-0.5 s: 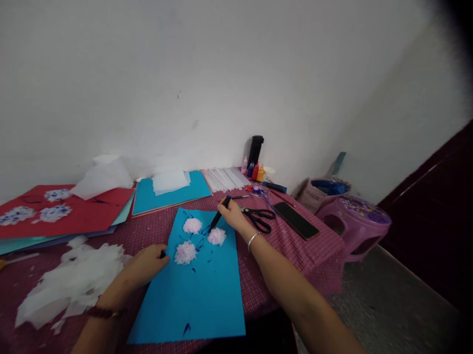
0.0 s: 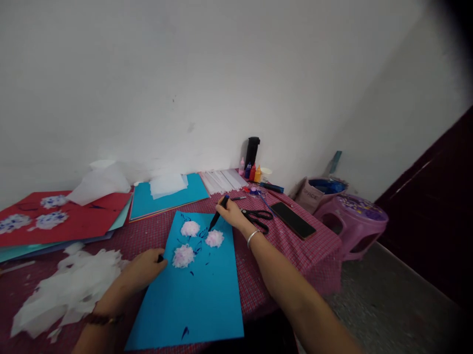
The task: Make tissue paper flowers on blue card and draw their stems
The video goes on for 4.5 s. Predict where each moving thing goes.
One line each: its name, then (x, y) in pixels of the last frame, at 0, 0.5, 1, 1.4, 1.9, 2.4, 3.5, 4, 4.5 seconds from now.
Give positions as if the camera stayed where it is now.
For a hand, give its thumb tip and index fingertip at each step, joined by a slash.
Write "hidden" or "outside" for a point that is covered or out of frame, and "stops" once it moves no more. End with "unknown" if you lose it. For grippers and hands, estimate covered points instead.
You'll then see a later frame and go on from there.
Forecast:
blue card with tissue flowers: (193, 273) (192, 247) (191, 228) (184, 221) (186, 220) (191, 210) stops
black marker with blue end: (219, 213) (234, 200) (239, 194) (231, 198) (228, 206) (233, 204) stops
black marker cap: (160, 258) (152, 246) (145, 242) (138, 241) (142, 241) (150, 242) stops
left hand: (164, 261)/(164, 266) (165, 241)/(155, 251) (164, 235)/(156, 245) (159, 233)/(154, 239) (161, 233)/(154, 243) (166, 233)/(166, 237) stops
right hand: (217, 207)/(220, 208) (239, 192)/(240, 201) (246, 189)/(243, 194) (227, 199)/(228, 195) (220, 205)/(220, 206) (224, 202)/(224, 203) stops

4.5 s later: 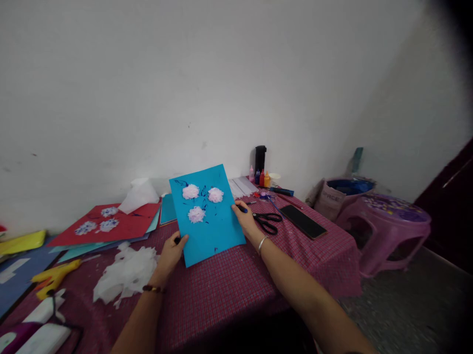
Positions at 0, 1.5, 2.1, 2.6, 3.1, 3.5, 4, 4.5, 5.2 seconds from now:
blue card with tissue flowers: (206, 213) (208, 253) stops
black marker with blue end: (240, 207) (239, 262) (238, 261) (238, 250) (238, 258) (240, 262) (237, 249) (238, 259) (240, 230)
left hand: (189, 233)/(189, 236) (208, 330)/(211, 306) (207, 323)/(210, 308) stops
right hand: (233, 206)/(233, 207) (240, 254)/(240, 255) (238, 253)/(239, 254) (241, 247)/(240, 245) (238, 252)/(238, 252) (240, 255)/(239, 257) (239, 251)/(236, 246) (238, 253)/(236, 255) (242, 225)/(243, 225)

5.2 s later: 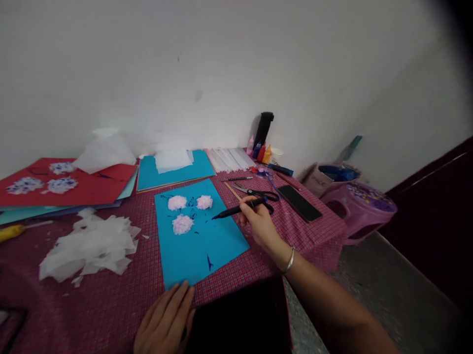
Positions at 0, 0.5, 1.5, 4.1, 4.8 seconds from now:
black marker with blue end: (238, 208) (219, 213) (221, 211) (251, 181) (222, 210)
right hand: (241, 204)/(241, 204) (214, 207)/(219, 208) (218, 209)/(220, 209) (252, 173)/(253, 181) (219, 205)/(222, 207)

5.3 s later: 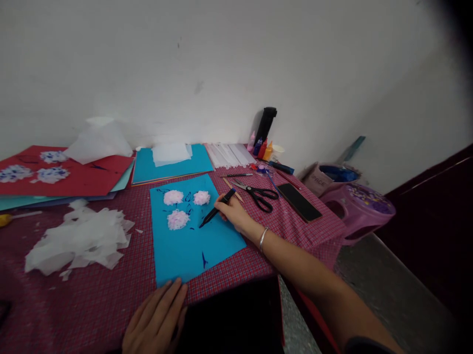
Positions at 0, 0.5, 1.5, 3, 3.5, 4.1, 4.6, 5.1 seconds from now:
black marker with blue end: (217, 207) (219, 207) (227, 201) (223, 201) (222, 205) (220, 211) stops
right hand: (214, 204)/(217, 205) (216, 203)/(219, 203) (220, 199)/(221, 202) (217, 200)/(217, 202) (215, 204)/(216, 207) (213, 211)/(214, 213) stops

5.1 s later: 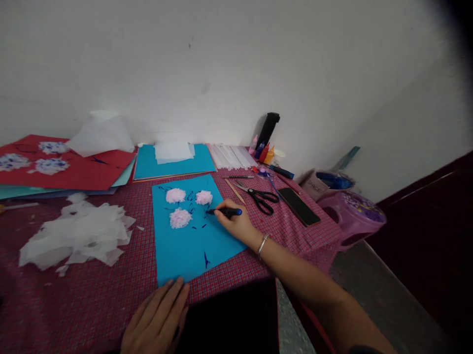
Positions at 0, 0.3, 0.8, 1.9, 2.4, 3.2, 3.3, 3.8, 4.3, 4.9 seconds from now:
black marker with blue end: (224, 211) (223, 213) (223, 220) (222, 225) (225, 231) (225, 215) (227, 215) (227, 214) (223, 220) (220, 222)
right hand: (216, 213)/(215, 213) (215, 215)/(215, 215) (214, 221)/(215, 223) (214, 226)/(214, 230) (216, 234)/(219, 237) (219, 213)/(222, 218) (221, 210)/(224, 216) (220, 211)/(222, 216) (219, 222)/(220, 220) (211, 224)/(214, 226)

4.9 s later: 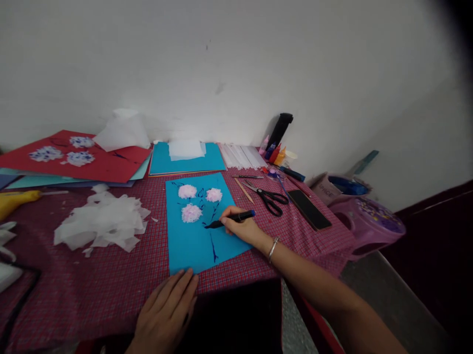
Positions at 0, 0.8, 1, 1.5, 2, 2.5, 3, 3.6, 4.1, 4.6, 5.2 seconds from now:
black marker with blue end: (230, 219) (230, 222) (232, 221) (241, 204) (251, 196) (253, 195) (259, 196) (230, 229) (249, 231) (257, 230) (233, 239)
black marker cap: hidden hidden hidden hidden (168, 315) (171, 277) (157, 278) (157, 271) (157, 291) (174, 296) (171, 297)
left hand: (191, 294)/(199, 279) (191, 294)/(200, 279) (191, 294)/(199, 278) (189, 292)/(196, 279) (177, 292)/(184, 272) (182, 267)/(186, 260) (168, 265)/(167, 255) (168, 267)/(172, 262) (168, 277)/(175, 268) (180, 284)/(189, 279) (179, 280)/(185, 277)
right hand: (221, 221)/(224, 223) (221, 221)/(224, 225) (223, 220)/(227, 224) (237, 198)/(239, 202) (250, 192)/(252, 193) (258, 189)/(256, 192) (262, 189)/(259, 194) (242, 220)/(228, 223) (247, 231)/(243, 225) (254, 228)/(252, 227) (230, 235)/(229, 235)

